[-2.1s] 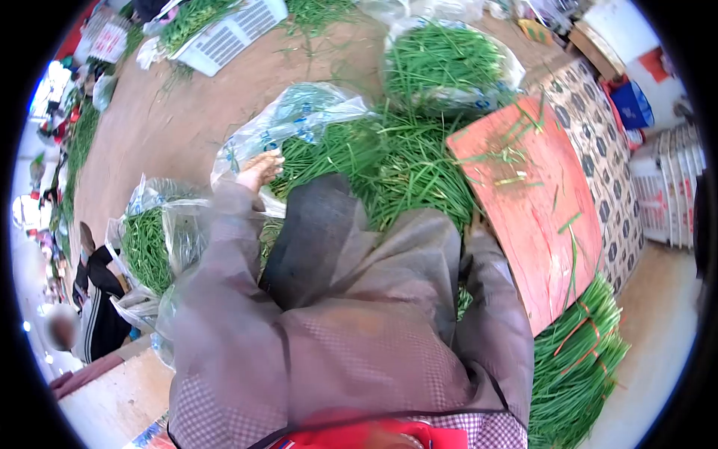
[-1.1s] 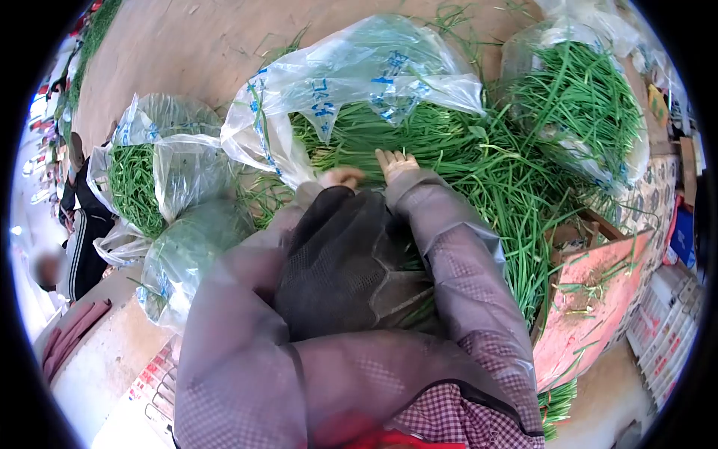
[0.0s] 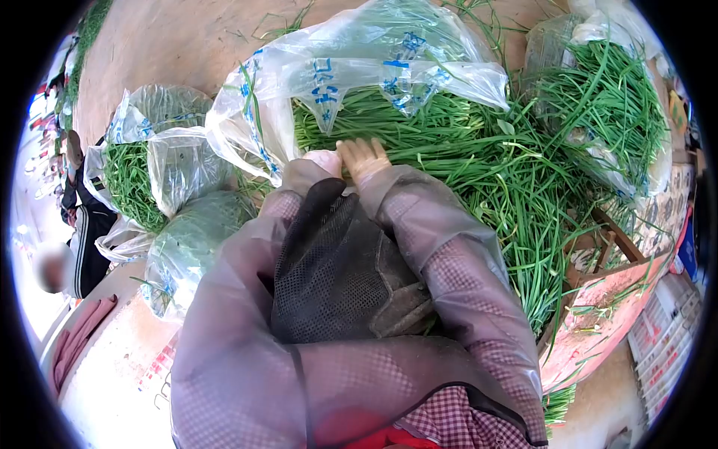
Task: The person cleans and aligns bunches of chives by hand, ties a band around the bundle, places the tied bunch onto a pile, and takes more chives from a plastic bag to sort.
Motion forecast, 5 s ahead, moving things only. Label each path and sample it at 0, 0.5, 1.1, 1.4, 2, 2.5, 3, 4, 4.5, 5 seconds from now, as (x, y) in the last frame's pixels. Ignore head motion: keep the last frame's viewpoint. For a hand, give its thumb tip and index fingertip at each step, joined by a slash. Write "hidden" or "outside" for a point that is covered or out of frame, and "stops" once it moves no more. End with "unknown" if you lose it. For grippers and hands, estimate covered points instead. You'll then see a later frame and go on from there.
bunch of green chives: (387, 137) (364, 129) (341, 124) (355, 131) (379, 139) (380, 133) (356, 108) (336, 111) (432, 94) (467, 91)
clear plastic bag with blue print: (353, 73) (352, 67) (350, 72) (349, 79) (359, 88) (358, 86) (359, 66) (374, 73) stops
left hand: (338, 169)/(334, 162) (291, 113)/(285, 99) (284, 147)/(278, 107) (291, 112)/(284, 103) (321, 152)/(315, 154) (324, 158)/(325, 147) (309, 140)/(308, 135) (314, 98)/(333, 88) (420, 125)/(440, 84) (499, 171)/(494, 111)
right hand: (350, 175)/(341, 146) (359, 171)/(360, 151) (348, 126)/(338, 96) (353, 149)/(353, 138) (365, 175)/(362, 161) (361, 171)/(357, 153) (379, 138)/(383, 100) (343, 154)/(353, 71) (436, 144)/(441, 54) (454, 124)/(475, 55)

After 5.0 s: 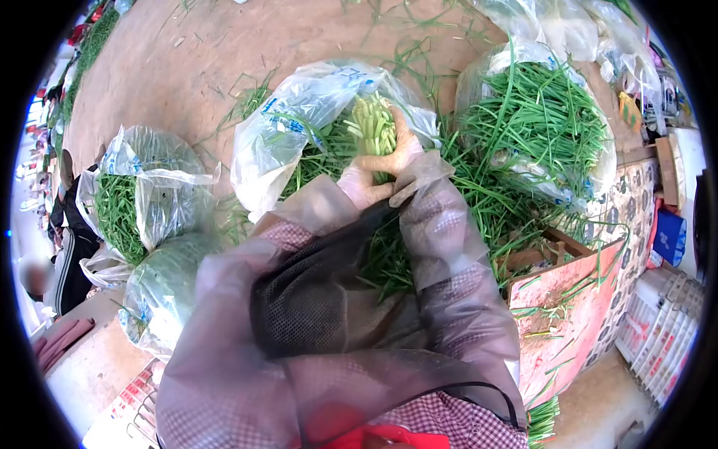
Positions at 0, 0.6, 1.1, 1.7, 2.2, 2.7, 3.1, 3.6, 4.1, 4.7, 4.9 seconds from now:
bunch of green chives: (374, 135) (513, 222) outside (447, 448) hidden outside (598, 424) (616, 410) (621, 441) outside outside
left hand: (401, 193)/(400, 147) (470, 292)/(501, 196) (445, 419)/(479, 435) outside/(423, 442) outside outside/(590, 437) (587, 424)/(610, 405) (593, 440)/(617, 407) unknown
right hand: (363, 162)/(385, 105) (527, 234)/(541, 155) outside outside unknown

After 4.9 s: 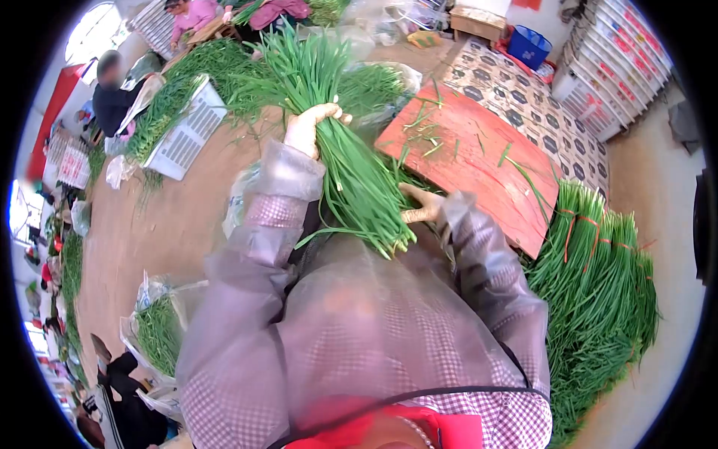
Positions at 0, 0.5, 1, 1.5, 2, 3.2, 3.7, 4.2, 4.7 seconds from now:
bunch of green chives: (342, 157) (304, 149) (303, 151) (311, 162) (319, 167) (296, 181) stops
left hand: (331, 109)/(334, 107) (284, 115)/(283, 111) (285, 120)/(283, 119) (264, 140)/(264, 142) (260, 149)/(260, 149) (241, 152)/(244, 138) (247, 151)/(250, 138) (246, 156)/(249, 139) (239, 156)/(241, 142)
right hand: (400, 219)/(400, 187) (457, 183)/(451, 187) (369, 176)/(370, 168) (351, 205)/(326, 190) (383, 180)/(396, 147) (374, 191)/(371, 188) (435, 214)/(445, 212) (381, 222)/(370, 207) (367, 180)/(368, 183)

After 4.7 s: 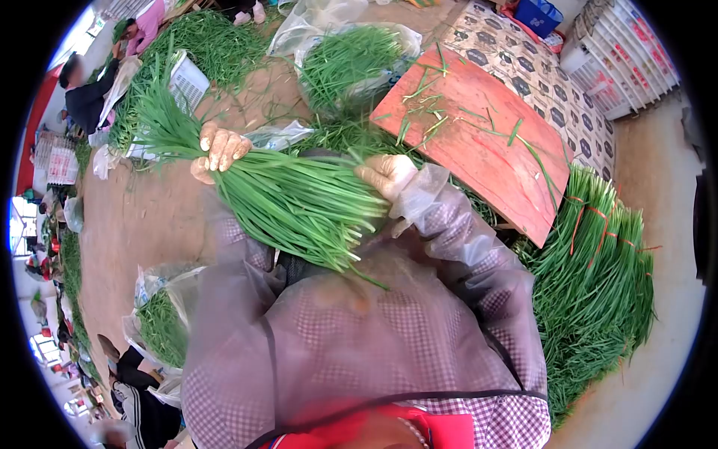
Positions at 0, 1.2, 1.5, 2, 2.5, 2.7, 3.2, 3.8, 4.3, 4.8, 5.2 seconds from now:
bunch of green chives: (280, 191) (283, 173) (276, 173) (287, 170) (288, 162) (289, 161) (290, 159) (293, 157) stops
left hand: (205, 164)/(205, 147) (211, 147)/(210, 130) (203, 153)/(202, 137) (216, 152)/(218, 138) (222, 148)/(225, 141) (225, 143)/(229, 138) (229, 140)/(230, 137) (232, 144)/(234, 141) (231, 151)/(237, 148) (234, 154)/(243, 148) (236, 153)/(243, 146)
right hand: (363, 174)/(363, 174) (343, 189)/(339, 204) (412, 185)/(408, 190) (388, 151)/(383, 163) (402, 161)/(391, 156) (374, 180)/(366, 146) (358, 176)/(370, 165) (368, 161)/(368, 159) (422, 160)/(417, 167) (374, 173)/(368, 174) (368, 172)/(364, 174)

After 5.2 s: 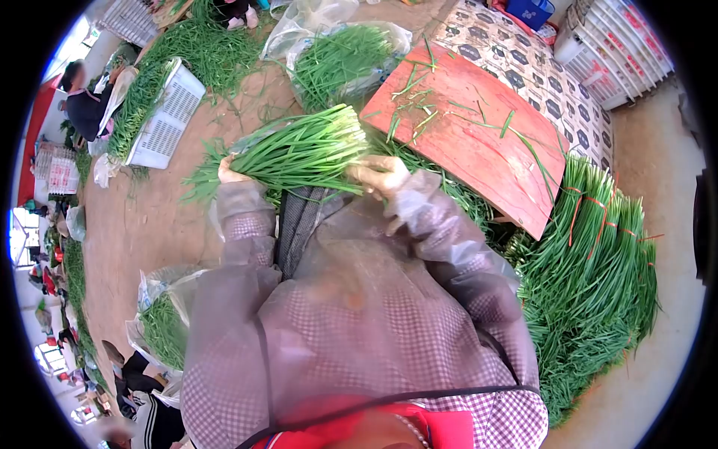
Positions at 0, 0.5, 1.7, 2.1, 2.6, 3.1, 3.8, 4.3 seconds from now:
bunch of green chives: (287, 155) (288, 156) (288, 162) (286, 166) (282, 176) (276, 186) (274, 191) (280, 186)
left hand: (230, 156)/(237, 149) (231, 154)/(239, 148) (230, 159)/(232, 158) (228, 162)/(231, 163) (212, 168)/(212, 155) (205, 166)/(205, 151) (200, 169)/(200, 153) (212, 159)/(213, 139)
right hand: (355, 168)/(352, 170) (386, 172)/(393, 145) (382, 176)/(386, 154) (360, 161)/(358, 163) (404, 179)/(396, 178) (337, 184)/(334, 178) (403, 157)/(399, 173) (344, 195)/(344, 196)

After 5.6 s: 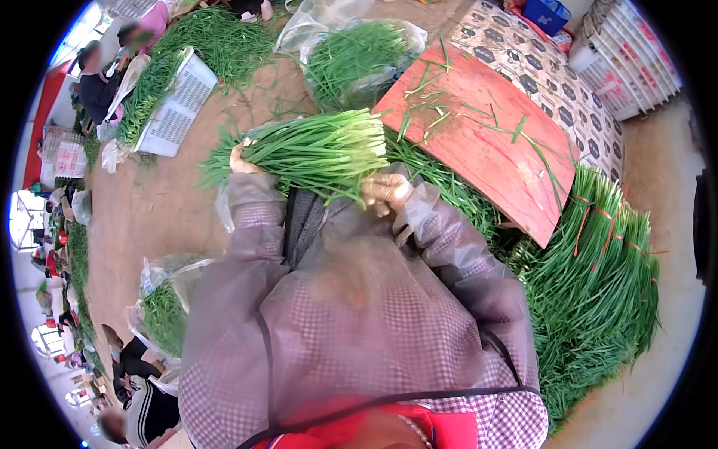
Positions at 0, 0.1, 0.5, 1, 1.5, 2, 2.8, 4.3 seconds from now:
bunch of green chives: (303, 152) (304, 151) (305, 147) (312, 147) (310, 144) (310, 145) (310, 145) (289, 173)
left hand: (240, 146)/(248, 140) (242, 145)/(250, 139) (246, 139)/(254, 135) (253, 136)/(261, 131) (254, 137)/(266, 128) (254, 138)/(268, 127) (248, 152)/(266, 138) (213, 153)/(215, 139)
right hand: (366, 187)/(361, 184) (371, 181)/(368, 188) (404, 172)/(399, 174) (373, 180)/(366, 184) (386, 173)/(382, 170) (404, 164)/(397, 167) (368, 171)/(373, 145) (387, 157)/(382, 158)

